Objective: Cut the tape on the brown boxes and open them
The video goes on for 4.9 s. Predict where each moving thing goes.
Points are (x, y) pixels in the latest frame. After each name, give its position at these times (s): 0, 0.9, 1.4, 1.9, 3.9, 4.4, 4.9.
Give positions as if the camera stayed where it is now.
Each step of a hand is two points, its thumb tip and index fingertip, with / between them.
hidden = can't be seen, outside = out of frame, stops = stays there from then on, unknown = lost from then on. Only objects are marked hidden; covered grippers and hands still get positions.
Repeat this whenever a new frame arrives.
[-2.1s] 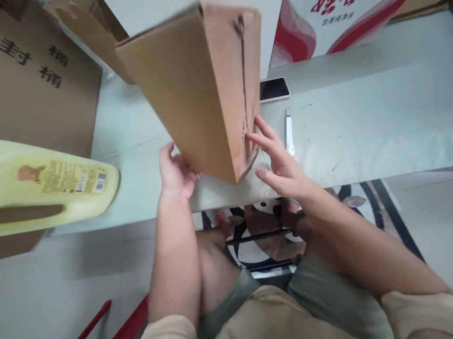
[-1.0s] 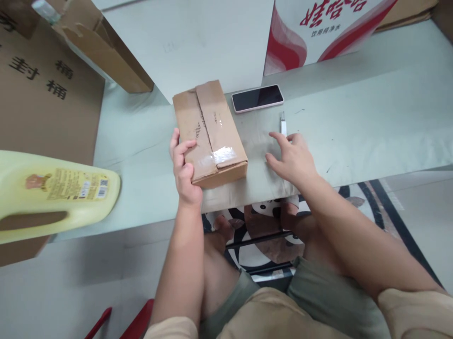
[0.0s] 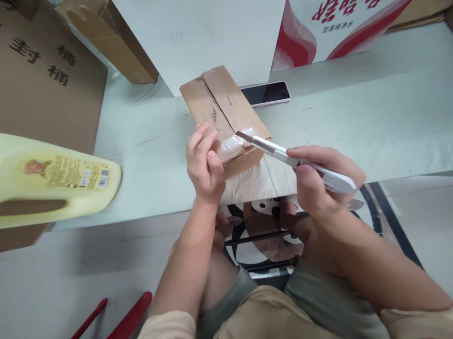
brown cardboard box: (225, 121) (228, 112) (226, 115) (221, 119) (228, 149) (203, 121) (213, 113)
white utility knife: (294, 160) (273, 167) (282, 178) (319, 116) hidden (285, 131) (285, 131)
left hand: (210, 157)/(218, 134) (231, 159)/(231, 143) (233, 160)/(228, 141) (237, 162)/(212, 134) unknown
right hand: (294, 165)/(279, 167) (265, 168)/(253, 176) (274, 175)/(260, 182) (290, 149)/(296, 120) (307, 133)/(285, 133) (320, 117)/(300, 124) (269, 161)/(265, 162)

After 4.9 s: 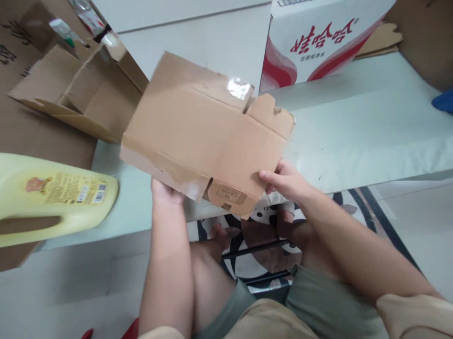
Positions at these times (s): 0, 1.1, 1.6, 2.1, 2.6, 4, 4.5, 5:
brown cardboard box: (207, 134) outside (360, 56) stops
brown cardboard box: (81, 96) (81, 96) (81, 96) (89, 107) hidden (232, 181) (220, 182) (212, 128)
left hand: (158, 150)/(172, 158) (156, 146)/(178, 143) (119, 163)/(147, 159) (92, 176)/(108, 186) (44, 209)/(66, 196) (193, 160)/(199, 144) (177, 158)/(184, 150) (176, 150)/(197, 161)
right hand: (259, 171)/(257, 172) (407, 61)/(409, 68) (284, 141)/(281, 139) (105, 132)/(68, 101) unknown

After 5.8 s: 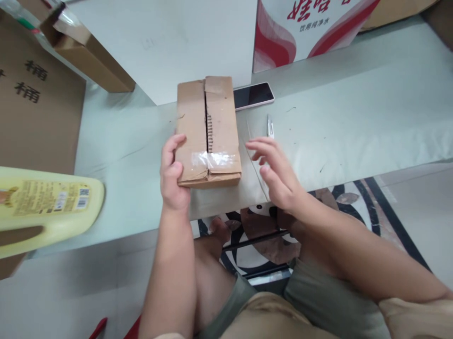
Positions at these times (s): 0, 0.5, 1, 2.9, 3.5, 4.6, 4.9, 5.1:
brown cardboard box: (208, 132) (217, 129) (222, 128) (223, 129) (233, 145) (190, 138) (213, 138) (217, 143)
white utility knife: (270, 127) (268, 139) hidden hidden (279, 136) (281, 143) (272, 131) (272, 131)
left hand: (179, 169)/(182, 138) (203, 178)/(205, 148) (230, 175)/(234, 155) (236, 180)/(236, 166) (259, 199)/(254, 172) (132, 174)/(135, 177) (168, 170)/(155, 163) (167, 167)/(166, 166)
right hand: (255, 168)/(242, 149) (262, 157)/(265, 152) unknown

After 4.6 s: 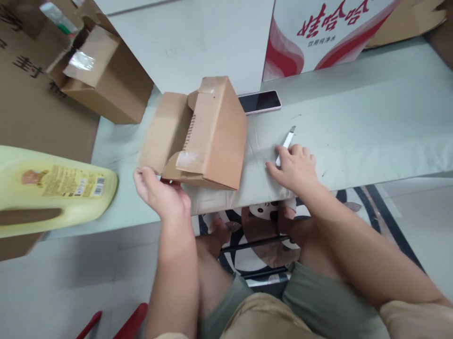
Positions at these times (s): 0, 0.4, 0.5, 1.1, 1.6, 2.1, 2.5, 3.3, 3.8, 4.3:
brown cardboard box: (202, 137) (222, 138) (226, 142) (225, 142) (226, 156) (200, 139) (193, 132) outside (410, 11) (410, 11)
left hand: (149, 165)/(151, 168) (179, 165)/(167, 157) (178, 162)/(177, 161) (174, 161)/(180, 166) (184, 152)/(184, 162) unknown
right hand: (269, 161)/(276, 152) (255, 172)/(252, 158) (255, 168)/(252, 149) (263, 161)/(264, 149) (281, 151)/(276, 157) (274, 149)/(277, 132) (269, 157)/(267, 164) outside (319, 159)/(320, 162) outside

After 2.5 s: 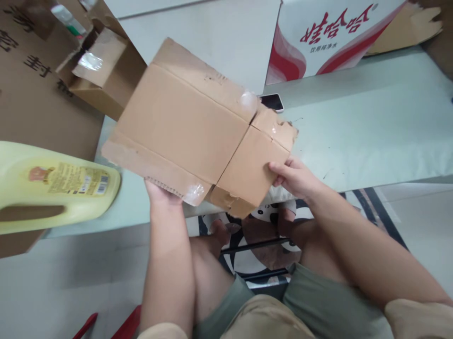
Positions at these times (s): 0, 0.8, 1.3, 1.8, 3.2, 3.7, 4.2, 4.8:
brown cardboard box: (198, 132) outside (406, 25) stops
left hand: (136, 148)/(164, 144) (161, 149)/(182, 145) (193, 150)/(201, 153) (239, 183)/(233, 168) (240, 183)/(236, 166) (248, 186)/(235, 167) (241, 184)/(236, 167) (237, 185)/(233, 171)
right hand: (273, 158)/(270, 165) outside (322, 161)/(322, 164) outside outside (257, 335)/(264, 335) (260, 320)/(254, 305) (247, 285)/(244, 286)

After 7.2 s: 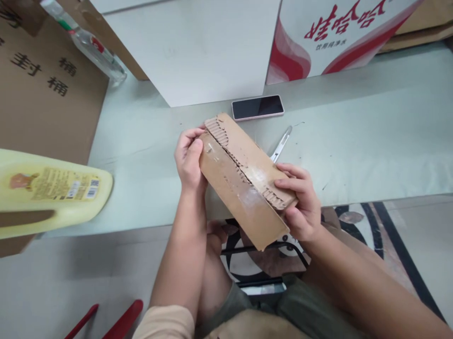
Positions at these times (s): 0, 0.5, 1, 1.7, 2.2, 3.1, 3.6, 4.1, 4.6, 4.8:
brown cardboard box with torn flaps: (244, 179) (246, 183) (251, 175) (266, 174) (267, 176) (262, 171) (240, 131) (248, 116) (257, 128) (265, 143)
left hand: (199, 138)/(201, 136) (196, 138)/(196, 143) (197, 154)/(188, 115) (214, 160)/(216, 136) (210, 162)/(216, 137) (208, 164)/(214, 145) (204, 149)/(216, 154) (199, 149)/(226, 158) (211, 150)/(229, 160) (224, 158)/(236, 184)
right hand: (288, 209)/(272, 186) (288, 205)/(282, 180) (309, 184)/(293, 158) (336, 175)/(314, 158) (337, 176)/(316, 159) (327, 168)/(312, 146) (308, 190)/(285, 151) (285, 185)/(288, 152) (308, 167)/(292, 181) (296, 163)/(303, 186)

